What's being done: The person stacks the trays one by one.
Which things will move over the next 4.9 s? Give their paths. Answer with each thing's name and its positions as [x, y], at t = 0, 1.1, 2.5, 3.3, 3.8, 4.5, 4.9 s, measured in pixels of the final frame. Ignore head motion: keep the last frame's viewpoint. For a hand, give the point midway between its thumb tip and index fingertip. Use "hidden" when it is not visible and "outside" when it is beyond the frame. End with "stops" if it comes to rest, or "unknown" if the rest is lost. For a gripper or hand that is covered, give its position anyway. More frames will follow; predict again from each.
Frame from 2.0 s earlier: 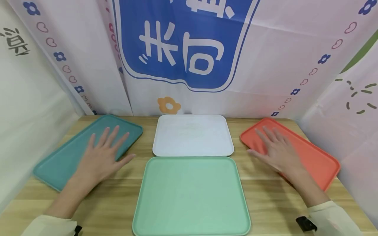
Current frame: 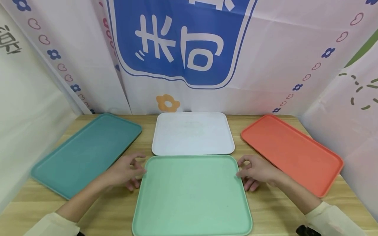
left hand: [141, 163] [142, 168] [142, 146] [144, 138] [144, 137] [147, 133] [149, 133]
right hand: [230, 170] [230, 171] [231, 150] [231, 129] [230, 124] [227, 122] [226, 122]

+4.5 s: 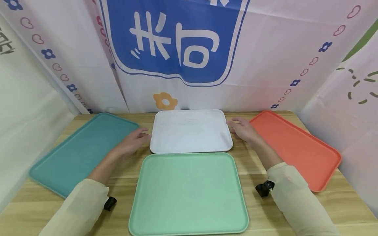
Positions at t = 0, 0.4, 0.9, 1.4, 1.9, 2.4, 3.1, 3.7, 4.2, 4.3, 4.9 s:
left hand: [145, 132] [147, 131] [148, 128] [147, 126] [146, 123] [149, 121] [151, 120] [151, 119] [151, 118] stops

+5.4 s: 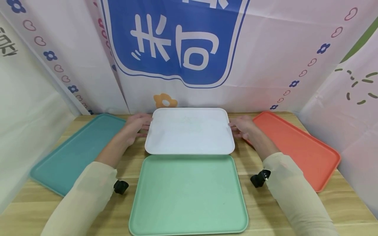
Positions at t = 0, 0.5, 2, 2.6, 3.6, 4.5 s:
white plastic tray: [190, 130] [190, 132] [190, 137] [192, 140] [193, 144] [192, 148]
left hand: [148, 118] [147, 118] [144, 129] [146, 133] [145, 137] [144, 137]
right hand: [223, 123] [223, 127] [224, 130] [228, 131] [228, 135] [228, 136]

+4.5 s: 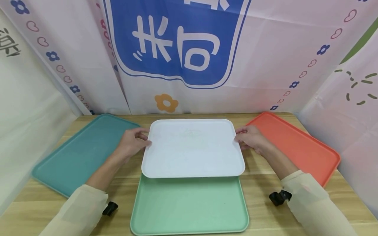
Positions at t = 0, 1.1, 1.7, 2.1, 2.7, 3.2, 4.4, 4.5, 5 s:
white plastic tray: [193, 147] [192, 157] [190, 163] [189, 166] [189, 170] [189, 172] [190, 178] [190, 178] [189, 181]
left hand: [146, 137] [144, 144] [143, 148] [141, 149] [142, 152] [142, 154] [142, 159] stops
right hand: [228, 136] [229, 144] [227, 146] [226, 149] [226, 153] [226, 154] [228, 160] stops

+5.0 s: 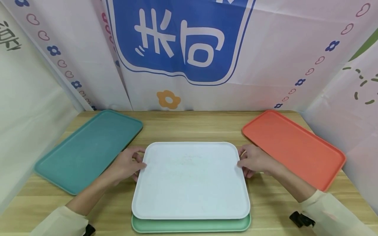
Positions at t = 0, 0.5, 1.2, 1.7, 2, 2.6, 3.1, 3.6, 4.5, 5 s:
white plastic tray: [191, 179] [191, 181] [191, 183] [191, 183] [191, 184] [191, 187] stops
left hand: [143, 158] [144, 161] [142, 163] [141, 164] [141, 165] [141, 167] [141, 169] [141, 170] [136, 160] [129, 152]
right hand: [232, 161] [232, 163] [232, 164] [232, 164] [232, 164] [232, 166] [232, 167] [231, 167] [222, 149] [211, 147]

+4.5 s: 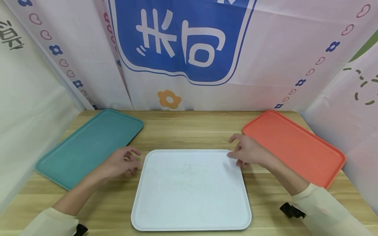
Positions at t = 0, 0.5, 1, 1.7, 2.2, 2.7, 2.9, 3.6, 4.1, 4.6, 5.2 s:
left hand: [137, 159] [130, 151] [121, 148] [98, 143] [82, 142] [70, 140] [68, 140] [64, 140] [57, 141] [55, 145] [52, 147]
right hand: [222, 149] [211, 146] [199, 144] [188, 145] [183, 145] [177, 145] [173, 144] [160, 138] [152, 134] [144, 129] [138, 123]

